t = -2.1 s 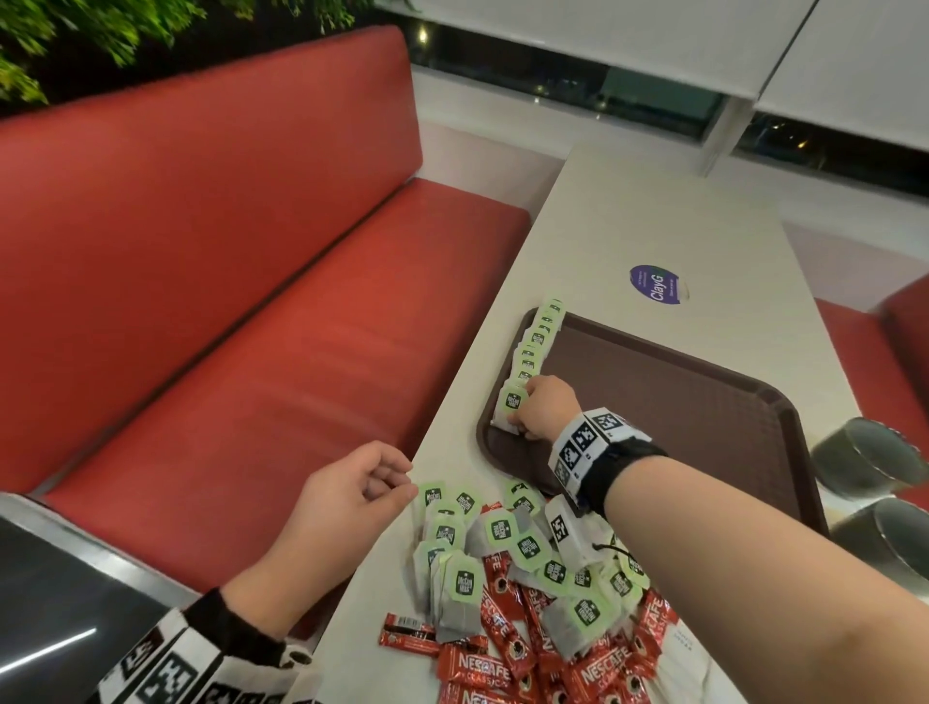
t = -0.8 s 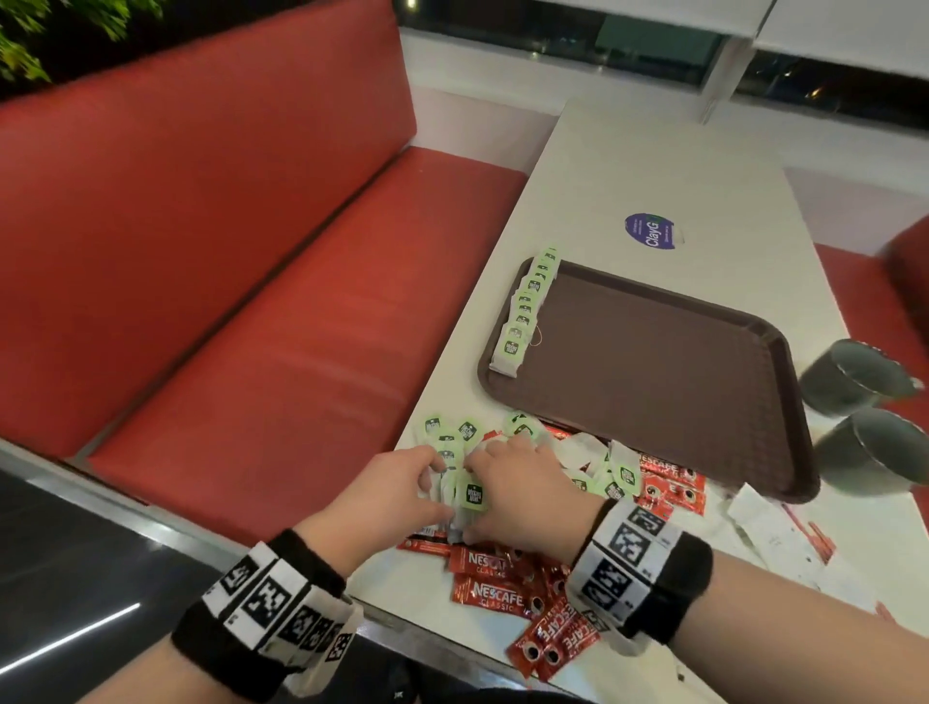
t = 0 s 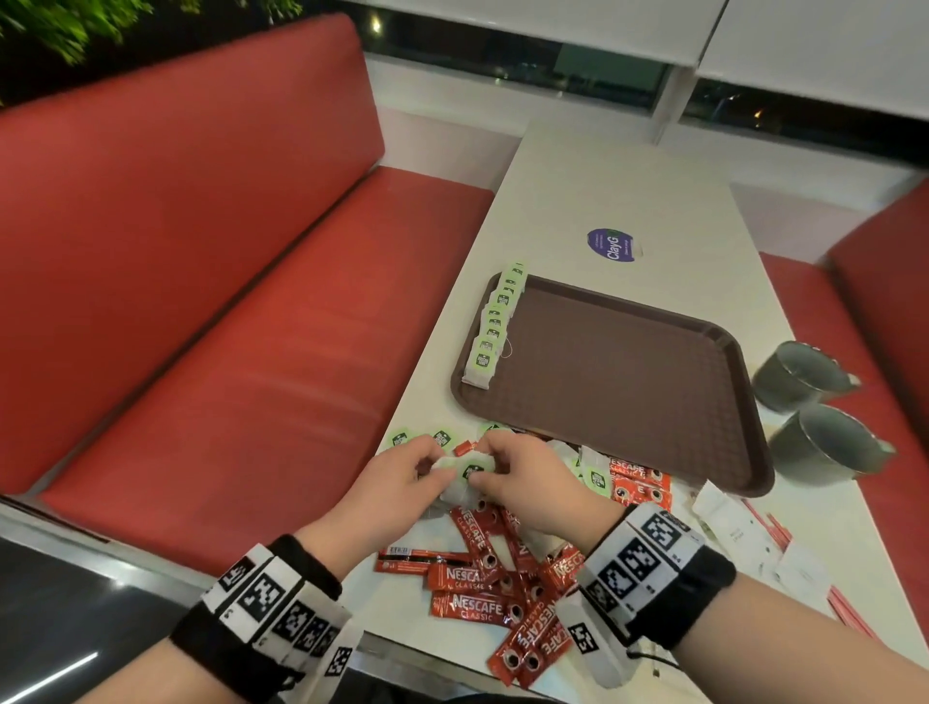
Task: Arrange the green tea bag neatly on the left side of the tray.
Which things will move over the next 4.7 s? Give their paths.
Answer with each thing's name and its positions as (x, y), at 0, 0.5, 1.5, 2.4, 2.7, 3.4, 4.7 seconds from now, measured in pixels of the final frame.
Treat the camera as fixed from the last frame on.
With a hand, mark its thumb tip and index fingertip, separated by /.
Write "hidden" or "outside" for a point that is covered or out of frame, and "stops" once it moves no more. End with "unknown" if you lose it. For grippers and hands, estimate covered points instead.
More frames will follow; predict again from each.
green tea bag: (470, 475) (482, 443) (478, 378) stops
green tea bag: hidden (453, 430) (418, 447) (477, 381) (540, 286) stops
green tea bag: hidden hidden (408, 420) (453, 368) (426, 387) (411, 403) (423, 488)
left hand: (454, 465)/(449, 474) (465, 428)/(478, 432) (417, 420)/(432, 416) (461, 363)/(473, 365) (431, 375)/(444, 374) (416, 392)/(431, 386) (402, 424)/(409, 418)
right hand: (469, 476)/(475, 474) (479, 442)/(487, 439) (485, 382)/(491, 354) (487, 382)/(497, 378) (552, 289)/(552, 285) (556, 277)/(558, 269) (551, 291)/(552, 285)

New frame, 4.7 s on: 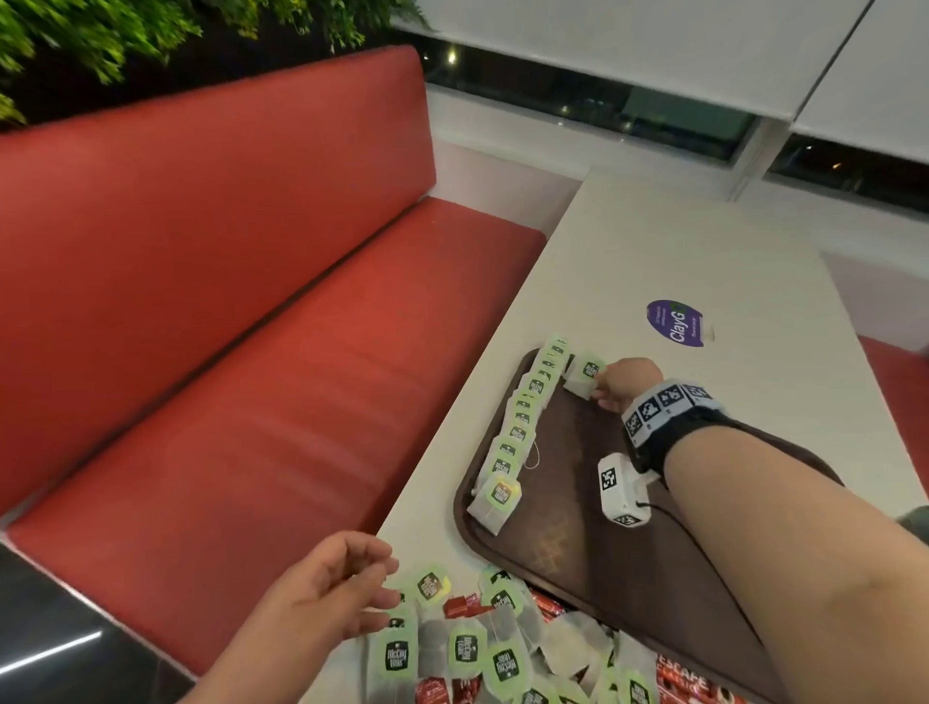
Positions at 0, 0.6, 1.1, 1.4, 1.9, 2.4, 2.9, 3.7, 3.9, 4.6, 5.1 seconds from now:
green tea bag: (393, 662) (393, 662) (393, 662) (394, 674) (421, 648) (504, 685) (597, 675) (641, 501) (625, 441) (581, 391) (576, 390)
green tea bag: (395, 624) (395, 624) (395, 624) hidden hidden hidden (546, 657) (475, 570) (459, 561) (419, 541) (405, 546)
green tea bag: hidden (388, 605) (388, 605) hidden hidden hidden hidden hidden hidden (398, 517) (382, 525)
left hand: (377, 572)/(388, 568) (319, 565)/(332, 558) (370, 639)/(356, 595) (403, 667)/(397, 595) (427, 687)/(417, 593) (516, 700)/(544, 661) (589, 677)/(608, 640) (483, 576)/(507, 553) (464, 567)/(483, 539) (423, 550)/(434, 517) (407, 549)/(422, 520)
right hand: (600, 379)/(601, 373) (600, 380)/(599, 378) (415, 667)/(425, 572) (388, 690)/(396, 558) (433, 645)/(423, 630) (504, 676)/(487, 668) (586, 667)/(602, 681) (639, 507)/(652, 517) (625, 450)/(639, 456) (583, 403)/(584, 407) (594, 394)/(593, 400)

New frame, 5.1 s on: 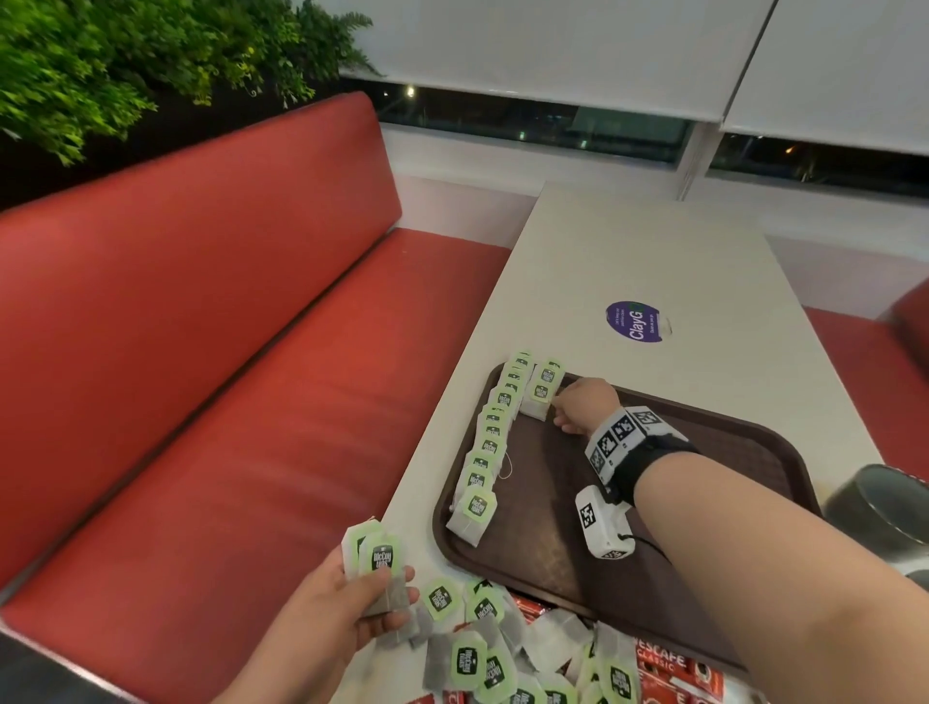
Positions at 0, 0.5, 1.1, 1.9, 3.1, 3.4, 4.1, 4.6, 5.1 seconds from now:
green tea bag: (382, 566) (441, 547) (544, 413) (534, 405) (532, 407) hidden hidden hidden hidden
green tea bag: (357, 549) (411, 528) (373, 551) (339, 552) (530, 439) (532, 415) (533, 408) (528, 418) (533, 416)
left hand: (385, 569)/(396, 539) (437, 554)/(452, 515) (387, 552)/(401, 545) (354, 555)/(368, 544) (443, 585)/(438, 557) (365, 593)/(376, 586) (342, 588)/(358, 581) (338, 600)/(349, 589) (448, 673)/(468, 633)
right hand: (559, 399)/(557, 405) (441, 547)/(453, 554) (556, 418)/(554, 414) (543, 406)/(541, 411) (534, 441)/(540, 447) (536, 417)/(539, 417) (537, 408)/(541, 416) (541, 413)/(542, 414) outside

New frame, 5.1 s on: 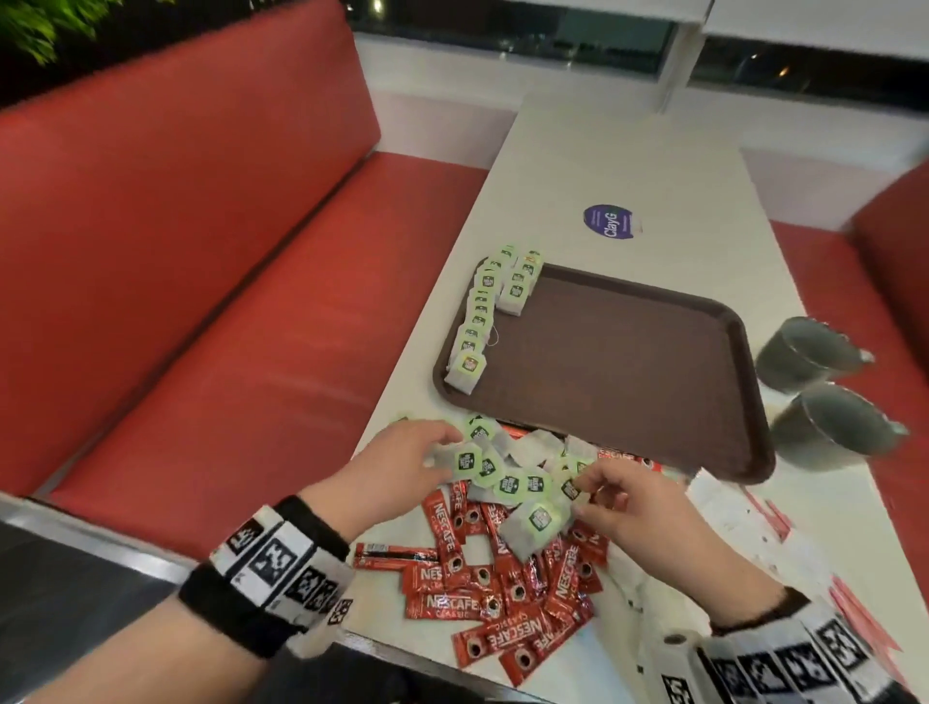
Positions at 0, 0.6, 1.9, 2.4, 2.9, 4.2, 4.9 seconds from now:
green tea bag: hidden hidden (550, 464) (544, 332) (508, 306) (506, 282) hidden
green tea bag: (460, 462) (471, 455) hidden (483, 429) (402, 419) (516, 302) (508, 309)
left hand: (452, 460)/(466, 437) (465, 464)/(495, 448) (534, 463)/(521, 458) (454, 435)/(461, 418) (390, 427)/(398, 408) (420, 392)/(423, 381) (382, 427)/(387, 422)
right hand: (570, 509)/(574, 496) (648, 580)/(657, 573) (546, 516)/(554, 485) (555, 338)/(548, 344) (520, 306)/(517, 295) (526, 305)/(529, 309) (527, 309)/(535, 310)

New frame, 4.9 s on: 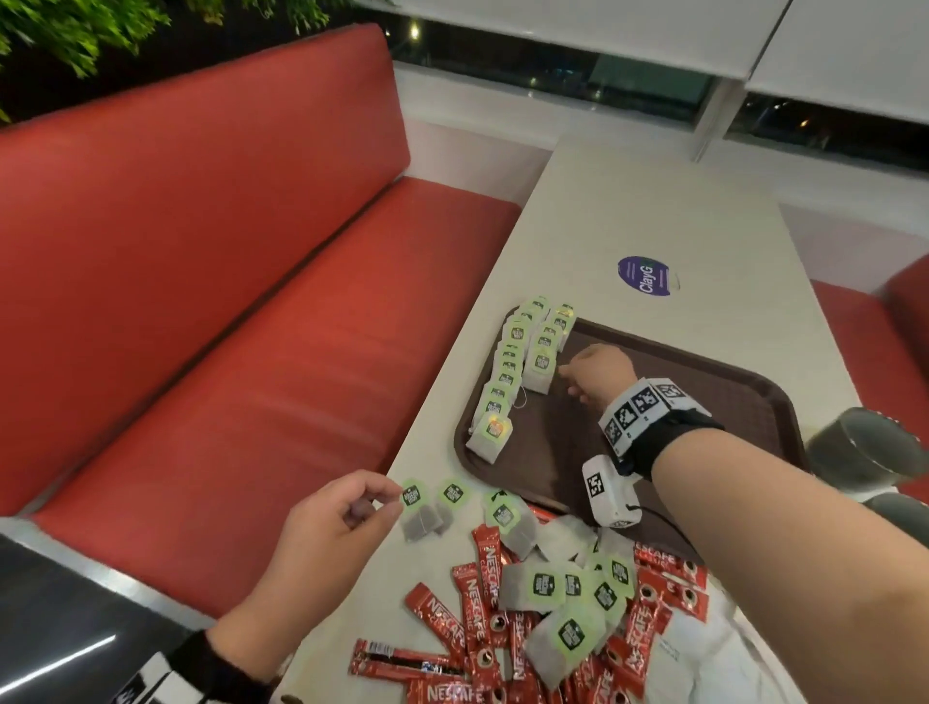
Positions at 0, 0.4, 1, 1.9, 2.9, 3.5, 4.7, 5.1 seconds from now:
green tea bag: hidden hidden hidden (680, 658) (547, 385) (535, 382) (534, 379) hidden
green tea bag: (533, 586) (533, 586) (545, 595) (580, 611) (405, 473) (391, 459) (563, 378) (529, 386)
green tea bag: hidden hidden hidden hidden hidden hidden (427, 465) (392, 462)
left hand: (399, 507)/(406, 506) (457, 528)/(463, 526) (536, 583)/(574, 554) (559, 590)/(588, 555) (413, 464)/(419, 461) (400, 463)/(408, 455) (429, 471)/(437, 474) (397, 471)/(410, 460)
right hand: (561, 368)/(569, 369) (595, 513)/(600, 506) (562, 640)/(594, 587) (681, 637)/(689, 635) (556, 377)/(555, 369) (555, 366)/(557, 360) (563, 395)/(567, 403) (538, 402)/(542, 412)

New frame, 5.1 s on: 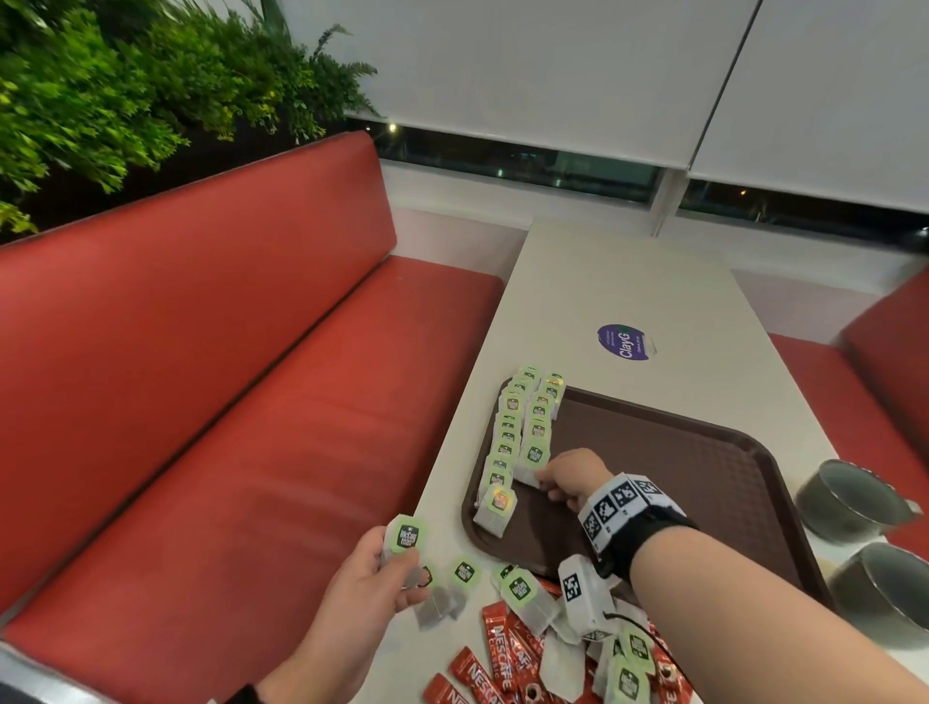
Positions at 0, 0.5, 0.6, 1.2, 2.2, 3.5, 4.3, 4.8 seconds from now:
green tea bag: (405, 546) (411, 542) (419, 543) (532, 471) (529, 480) stops
green tea bag: (428, 594) (428, 594) (428, 594) (428, 594) (428, 594) (427, 592) (445, 607) (425, 572)
green tea bag: (527, 597) (527, 597) (527, 597) (527, 597) (527, 597) (508, 585) (518, 604) (523, 593)
left hand: (411, 554)/(424, 543) (413, 549)/(431, 543) (417, 549)/(435, 540) (451, 559)/(452, 549) (403, 572)/(409, 569) (416, 567)/(423, 549) (431, 596)/(445, 575) (432, 539)/(429, 554)
right hand: (540, 475)/(544, 485) (550, 464)/(552, 470) (519, 474)/(522, 478) (539, 469)/(543, 481) (512, 504)/(525, 519) (505, 593)/(500, 584) (540, 609)/(522, 575) (523, 594)/(542, 619)

